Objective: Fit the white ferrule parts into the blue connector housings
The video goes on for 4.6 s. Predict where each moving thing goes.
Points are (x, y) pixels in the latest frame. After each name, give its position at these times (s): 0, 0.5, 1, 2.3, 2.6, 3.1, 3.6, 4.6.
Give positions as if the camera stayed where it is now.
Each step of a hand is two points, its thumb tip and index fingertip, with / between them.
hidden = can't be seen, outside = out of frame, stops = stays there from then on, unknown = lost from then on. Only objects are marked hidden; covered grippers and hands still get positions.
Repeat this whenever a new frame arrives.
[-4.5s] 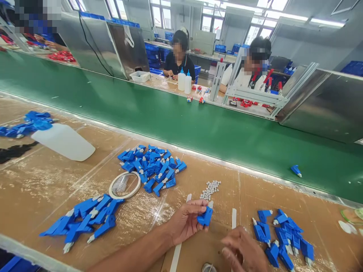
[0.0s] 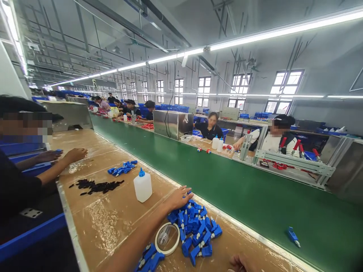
pile of blue connector housings: (194, 225) (194, 225) (194, 225) (194, 225) (198, 212) (221, 196) (211, 193) (206, 186)
left hand: (192, 194)/(192, 192) (194, 203)/(195, 200) (192, 217)/(193, 200) (183, 260)/(186, 207) (193, 236)/(193, 199) (221, 205)/(212, 185) (173, 217)/(172, 200) (198, 198)/(197, 185)

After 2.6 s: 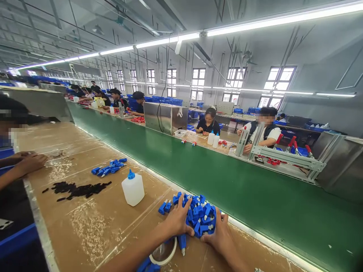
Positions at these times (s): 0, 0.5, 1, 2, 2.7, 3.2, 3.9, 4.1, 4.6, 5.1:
pile of blue connector housings: (196, 214) (219, 195) (209, 192) (204, 186) (198, 181) (194, 178) (193, 175) (188, 179) stops
left hand: (191, 240)/(190, 199) (219, 205)/(210, 183) (169, 220)/(167, 201) (195, 197)/(194, 183) (214, 179)/(212, 175) (220, 185)/(218, 181) (190, 168)/(187, 166) (202, 169)/(200, 166) (214, 181)/(215, 179) (259, 234)/(260, 229)
right hand: (205, 240)/(215, 209) (231, 208)/(235, 198) (180, 248)/(184, 213) (224, 205)/(220, 199) (227, 203)/(228, 198) (220, 204)/(220, 197) (215, 205)/(215, 198) (218, 206)/(216, 198) (252, 240)/(248, 225) (311, 246)/(313, 242)

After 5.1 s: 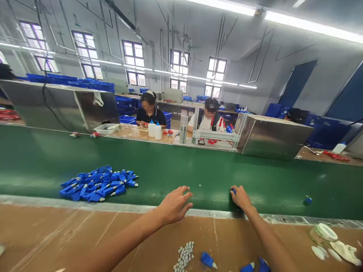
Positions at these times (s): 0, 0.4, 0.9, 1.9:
blue connector housing: (208, 261) (210, 263) (204, 257) outside
blue connector housing: (233, 193) (227, 219) hidden hidden
left hand: (189, 206)/(192, 200) outside/(213, 262) (205, 262)/(209, 259) outside
right hand: (230, 193)/(232, 189) (226, 219)/(218, 209) (242, 257)/(240, 259) outside

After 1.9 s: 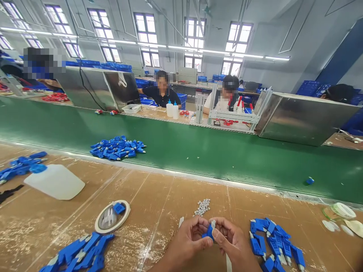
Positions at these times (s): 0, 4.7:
blue connector housing: (209, 233) (187, 226)
left hand: (214, 245)/(210, 232) (188, 217)/(189, 219)
right hand: (213, 229)/(208, 230) outside/(209, 261)

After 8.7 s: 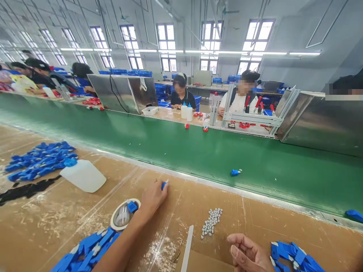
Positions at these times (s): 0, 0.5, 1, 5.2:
blue connector housing: (235, 172) (234, 173) (225, 190) (195, 235)
left hand: (164, 183)/(162, 186) (233, 179)/(234, 169) (227, 190)/(226, 193) (198, 227)/(199, 234)

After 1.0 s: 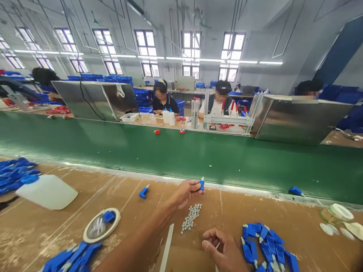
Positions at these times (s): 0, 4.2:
blue connector housing: (201, 185) (172, 230)
left hand: (204, 185)/(203, 188) (176, 224)/(177, 229)
right hand: (201, 247)/(201, 247) (202, 213)/(196, 221)

